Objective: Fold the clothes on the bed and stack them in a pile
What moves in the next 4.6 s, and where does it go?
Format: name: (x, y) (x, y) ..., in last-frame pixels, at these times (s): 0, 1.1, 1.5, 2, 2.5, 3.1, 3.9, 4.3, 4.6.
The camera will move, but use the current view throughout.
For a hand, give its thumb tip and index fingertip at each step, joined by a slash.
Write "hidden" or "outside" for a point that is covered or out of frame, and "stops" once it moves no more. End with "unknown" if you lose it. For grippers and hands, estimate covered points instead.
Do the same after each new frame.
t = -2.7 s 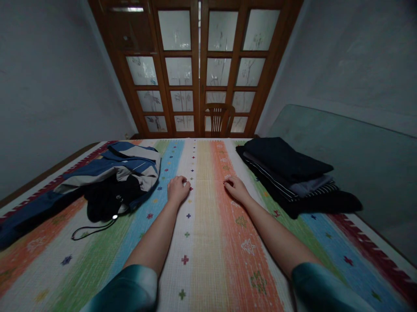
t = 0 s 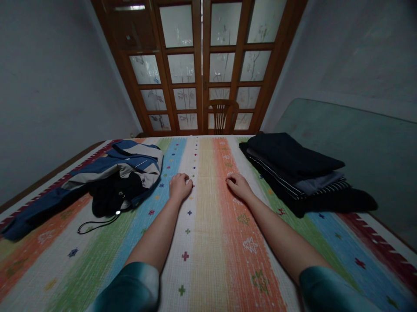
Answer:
blue and gray jacket with black hood: (124, 170) (124, 170) (124, 170) (122, 169) (121, 148) (172, 160) (176, 170) (199, 166) (213, 172)
left hand: (190, 181)/(189, 180) (190, 181)/(189, 180) (185, 175)/(182, 170) (157, 171)/(152, 167) (117, 129)/(117, 123) (202, 152)/(206, 144) (191, 190)/(186, 180) (190, 184)/(181, 180) (195, 189)/(187, 180)
right hand: (228, 181)/(226, 182) (228, 180)/(225, 181) (229, 180)/(226, 182) (229, 180)/(226, 182) (228, 180)/(226, 181) (229, 180)/(226, 181) (190, 173)/(196, 160) (233, 161)/(228, 160) (245, 170)/(246, 164)

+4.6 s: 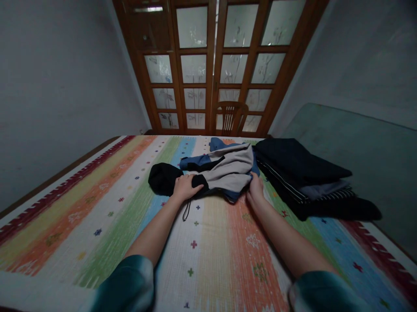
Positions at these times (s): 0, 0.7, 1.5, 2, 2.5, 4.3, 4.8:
blue and gray jacket with black hood: (222, 171) (224, 183) (221, 185) (223, 194) (226, 186) (218, 197) (226, 187)
left hand: (203, 186)/(196, 177) (197, 184)/(202, 180) (190, 177)/(193, 177) (205, 179)/(204, 177) (195, 162)/(197, 161) unknown
right hand: (251, 171)/(253, 166) (234, 185)/(239, 186) (230, 174)/(236, 172) (228, 188)/(232, 188) (249, 161)/(245, 162) (212, 184)/(213, 185) (253, 168)/(251, 166)

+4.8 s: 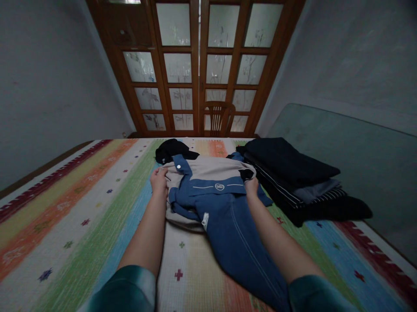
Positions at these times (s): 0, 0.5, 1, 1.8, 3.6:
blue and gray jacket with black hood: (215, 198) (217, 200) (212, 203) (219, 189) (209, 181)
left hand: (167, 166)/(169, 165) (191, 178)/(189, 177) (195, 181)/(196, 165) (185, 180)/(189, 169) (150, 155)/(136, 139)
right hand: (244, 172)/(242, 169) (237, 171)/(235, 165) (215, 184)/(215, 178) (249, 170)/(255, 170) unknown

